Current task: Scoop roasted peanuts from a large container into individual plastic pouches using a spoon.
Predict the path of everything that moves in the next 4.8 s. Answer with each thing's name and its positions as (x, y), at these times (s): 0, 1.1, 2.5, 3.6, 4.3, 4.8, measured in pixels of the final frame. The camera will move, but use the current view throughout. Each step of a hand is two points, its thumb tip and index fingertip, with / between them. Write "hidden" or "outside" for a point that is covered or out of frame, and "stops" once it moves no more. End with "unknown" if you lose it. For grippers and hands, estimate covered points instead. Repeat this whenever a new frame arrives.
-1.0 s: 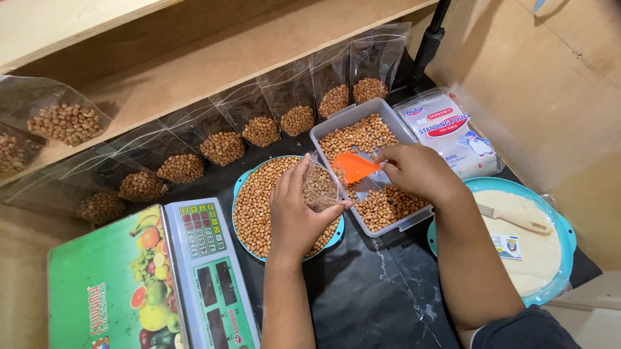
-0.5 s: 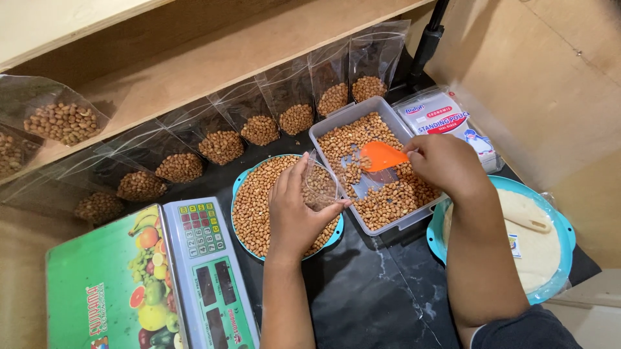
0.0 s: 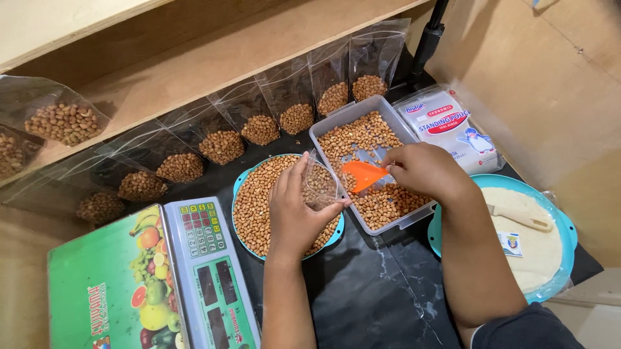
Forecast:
orange plastic scoop: (366, 174) (366, 142) (358, 150) (373, 155) (369, 154) (356, 162)
right hand: (394, 171)/(387, 168) (408, 144)/(407, 137) (400, 160)/(401, 149) (402, 158)/(400, 152) (396, 158)/(396, 151) (383, 164)/(380, 157)

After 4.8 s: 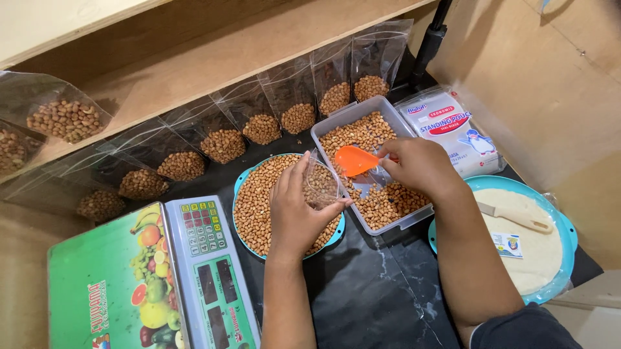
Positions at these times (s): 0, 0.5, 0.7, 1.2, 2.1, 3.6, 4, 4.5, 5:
orange plastic scoop: (358, 161) (365, 150) (384, 130) (357, 135) (383, 152) (401, 161) (401, 163) (388, 170) (383, 164)
right hand: (385, 163)/(382, 156) (392, 153)/(390, 146) (411, 142)/(406, 132) (392, 166)/(373, 141) (429, 163)/(410, 151) (436, 167)/(428, 162) (438, 170)/(430, 162) (420, 172)/(416, 167) (414, 166)/(411, 163)

